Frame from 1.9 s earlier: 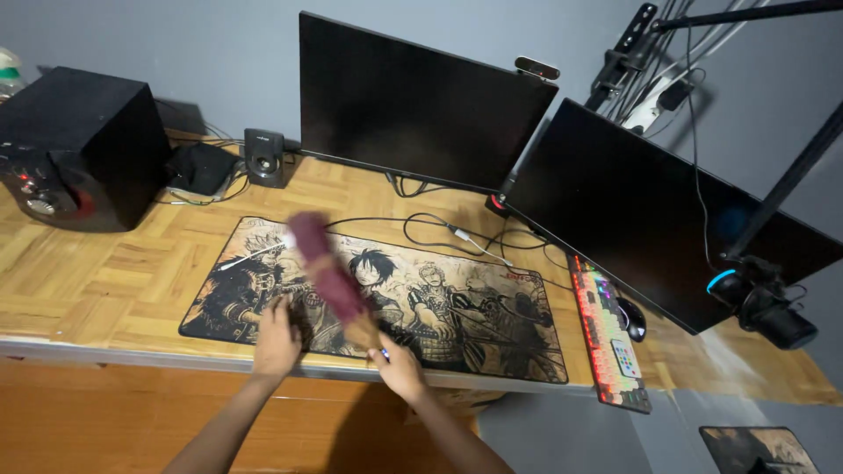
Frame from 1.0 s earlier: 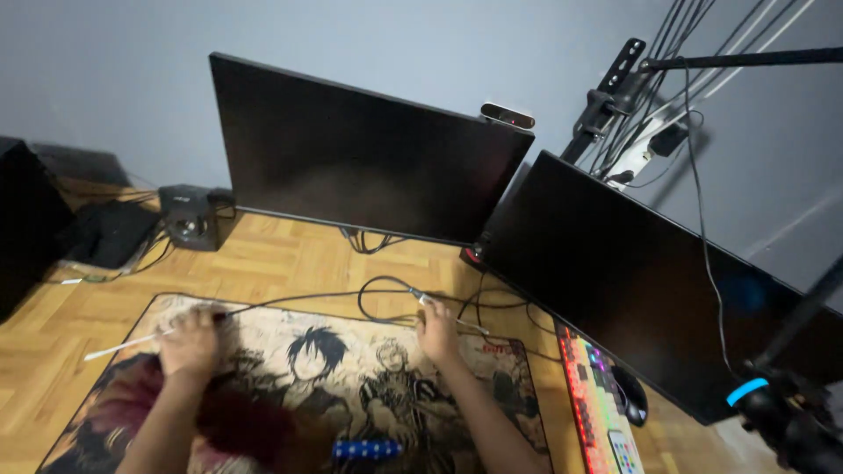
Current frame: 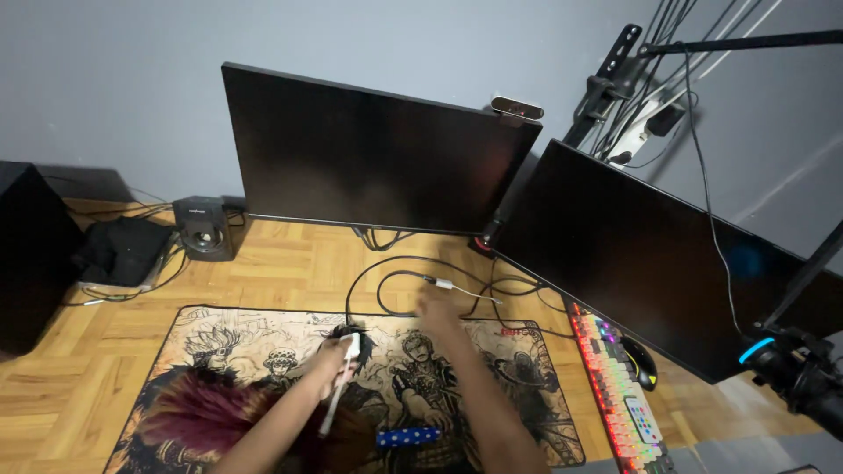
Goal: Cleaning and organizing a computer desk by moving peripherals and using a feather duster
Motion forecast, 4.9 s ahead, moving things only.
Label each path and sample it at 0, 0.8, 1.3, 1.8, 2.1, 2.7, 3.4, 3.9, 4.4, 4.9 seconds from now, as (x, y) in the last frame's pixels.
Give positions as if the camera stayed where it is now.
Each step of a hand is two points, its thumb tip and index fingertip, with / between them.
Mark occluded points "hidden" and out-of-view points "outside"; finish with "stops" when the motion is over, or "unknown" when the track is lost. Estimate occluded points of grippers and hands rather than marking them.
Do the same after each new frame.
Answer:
white adapter on black cable: (350, 345) (417, 356) (448, 329) (462, 366) (494, 387) outside outside outside (713, 437) (721, 423)
white adapter on black cable: (444, 283) (388, 307) (398, 370) (434, 418) (456, 425) outside outside outside hidden hidden
left hand: (349, 338)/(349, 343) (421, 353)/(409, 342) (466, 332)/(443, 311) (477, 377)/(470, 345) (500, 377)/(491, 355) (563, 378)/(561, 376) (608, 351)/(605, 354) (643, 418)/(640, 422) (651, 389)/(651, 394) (652, 381)/(650, 385)
right hand: (416, 308)/(418, 303) (444, 348)/(433, 340) (440, 351)/(446, 348) (480, 347)/(463, 347) (486, 374)/(487, 338) (553, 391)/(548, 365) (727, 465)/(716, 449) outside (729, 393)/(720, 402) (732, 374)/(733, 386)

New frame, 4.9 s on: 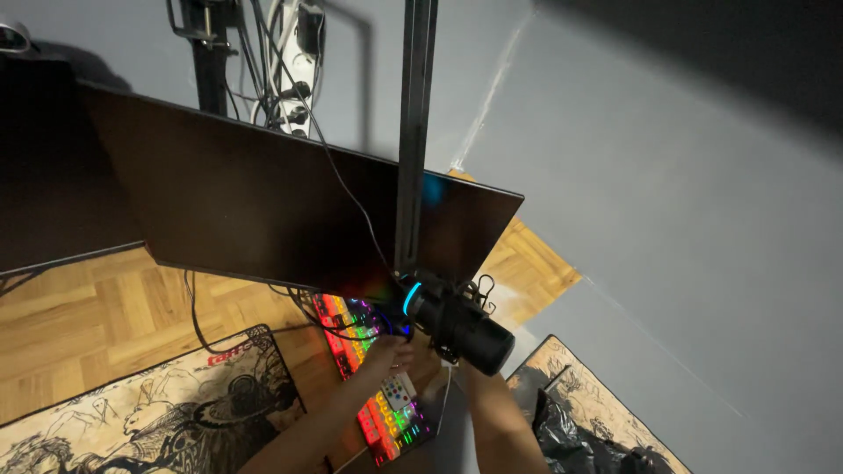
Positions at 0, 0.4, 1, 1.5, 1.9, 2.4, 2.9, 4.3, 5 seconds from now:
maroon feather duster with blue handle: outside outside outside outside outside (311, 403) (189, 426) outside outside
white adapter on black cable: (449, 362) (462, 360) (466, 355) stops
left hand: (402, 336)/(406, 338) (390, 331)/(399, 341) (289, 387)/(299, 378) outside outside outside outside outside outside
right hand: (453, 304)/(461, 314) (462, 323)/(473, 329) (393, 374)/(397, 368) outside outside outside outside outside outside

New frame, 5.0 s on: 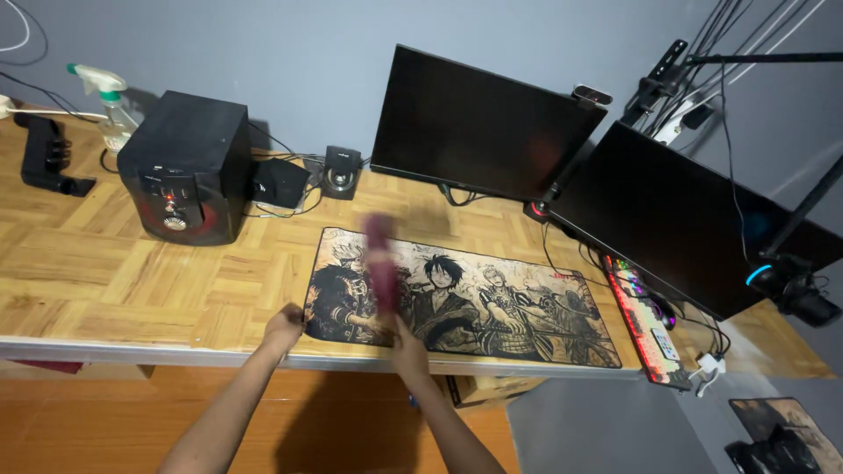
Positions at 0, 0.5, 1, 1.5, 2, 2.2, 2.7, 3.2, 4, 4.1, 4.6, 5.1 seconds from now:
maroon feather duster with blue handle: (385, 283) (371, 303) (356, 302) (437, 298) (480, 329) (554, 356) (596, 361) (584, 338) (547, 316) (554, 322) (555, 331) (518, 311)
left hand: (303, 322)/(307, 319) (295, 312)/(292, 304) (313, 321)/(312, 285) (356, 330)/(346, 300) (413, 346)/(405, 321) (443, 358)/(441, 330) (491, 365)/(485, 337) (512, 352)/(509, 325) (513, 345)/(508, 317) (514, 345)/(509, 318) (502, 356)/(501, 321) (413, 361)/(411, 322)
right hand: (396, 337)/(396, 310) (371, 335)/(361, 361) (370, 359)/(365, 331) (443, 353)/(445, 330) (492, 390)/(490, 387) (528, 402)/(545, 377) (590, 414)/(598, 390) (604, 397)/(600, 374) (584, 384)/(575, 346) (586, 386)/(579, 354) (548, 384)/(547, 387) (526, 366)/(524, 339)

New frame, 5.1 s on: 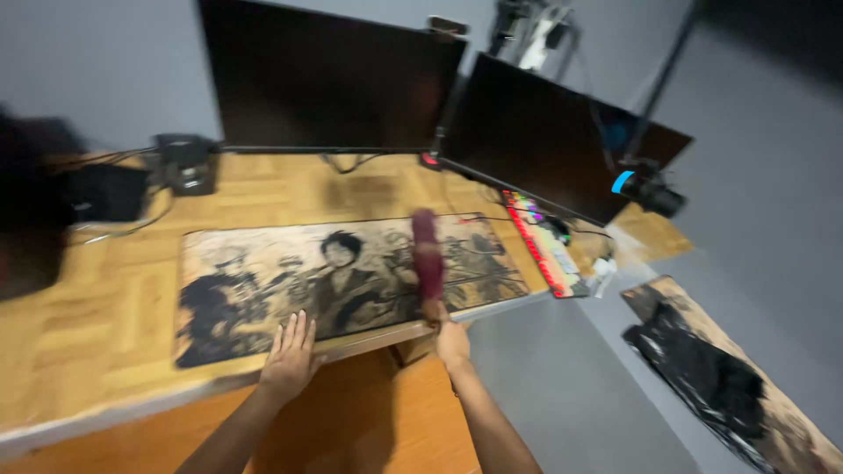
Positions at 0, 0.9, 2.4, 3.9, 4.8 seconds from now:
maroon feather duster with blue handle: (429, 271) (257, 296) (398, 276) (476, 242) (491, 235)
left hand: (328, 356)/(315, 318) (214, 382)/(180, 354) (363, 333)/(352, 301) (388, 310)/(386, 299) (440, 285)/(440, 284)
right hand: (443, 325)/(438, 299) (271, 327)/(280, 368) (436, 337)/(428, 305) (498, 290)/(498, 289) (500, 283)/(507, 278)

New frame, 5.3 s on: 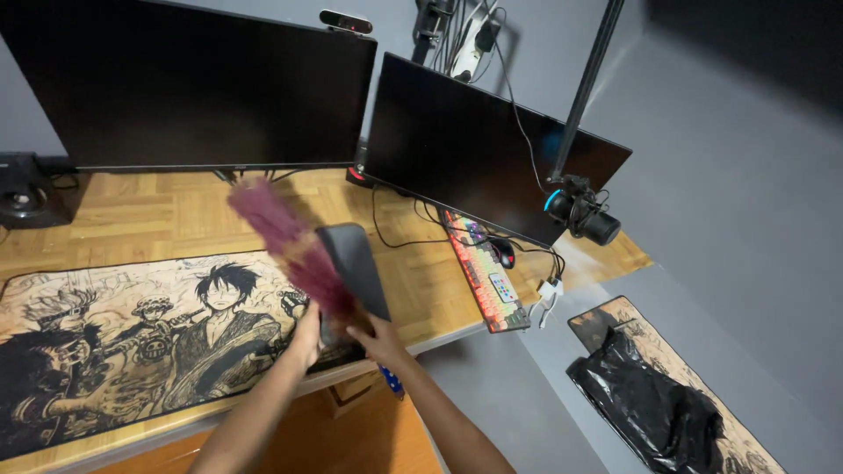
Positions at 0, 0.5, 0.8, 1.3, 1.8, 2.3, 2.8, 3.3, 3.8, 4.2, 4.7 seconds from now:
maroon feather duster with blue handle: (312, 270) (408, 297) (367, 297) (393, 278) (376, 273) (352, 281) (187, 221) (174, 261) (115, 344) (68, 375) (129, 316)
anime-print desk mat with grey underside: (224, 329) (220, 331) (218, 331) (221, 329) (223, 328) (192, 325) (116, 339) (84, 347) (115, 330) (126, 326) (119, 338)
left hand: (319, 291)/(331, 298) (315, 329)/(312, 325) (310, 326)/(309, 325) (317, 335)/(305, 322) (279, 327)/(268, 321) (284, 344)/(274, 331) (202, 338)/(194, 320) (79, 399)/(94, 401) (13, 398)/(18, 396) (30, 398)/(38, 390) (64, 396)/(59, 382)
right hand: (347, 330)/(350, 314) (422, 354)/(418, 328) (414, 352)/(405, 339) (375, 329)/(393, 326) (371, 320)/(389, 325) (336, 327)/(361, 322) (185, 305)/(200, 291) (174, 324)/(213, 298) (167, 410)/(145, 382) (127, 434)/(115, 398) (199, 392)/(182, 357)

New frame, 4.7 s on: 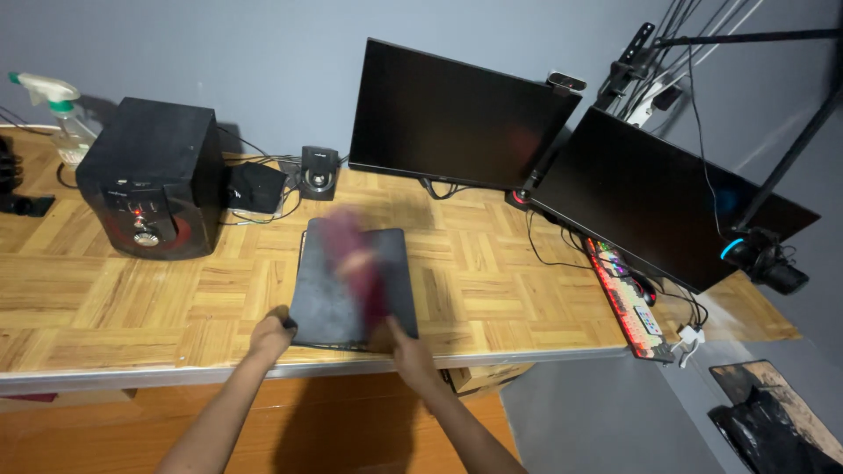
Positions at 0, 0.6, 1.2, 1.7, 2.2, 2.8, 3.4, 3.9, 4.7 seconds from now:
maroon feather duster with blue handle: (361, 276) (420, 276) (437, 257) (612, 360) outside outside outside (651, 398) (505, 277)
anime-print desk mat with grey underside: (345, 292) (355, 289) (382, 286) (549, 351) outside outside outside outside outside
left hand: (299, 326)/(293, 316) (316, 313)/(303, 303) (344, 296)/(340, 291) (504, 346)/(497, 332) (679, 452)/(678, 436) outside outside (661, 436)/(659, 431) (494, 304)/(497, 279)
right hand: (399, 348)/(389, 317) (400, 314)/(427, 302) (417, 319)/(428, 313) (563, 403)/(576, 394) outside outside outside outside/(666, 458) (521, 334)/(520, 308)

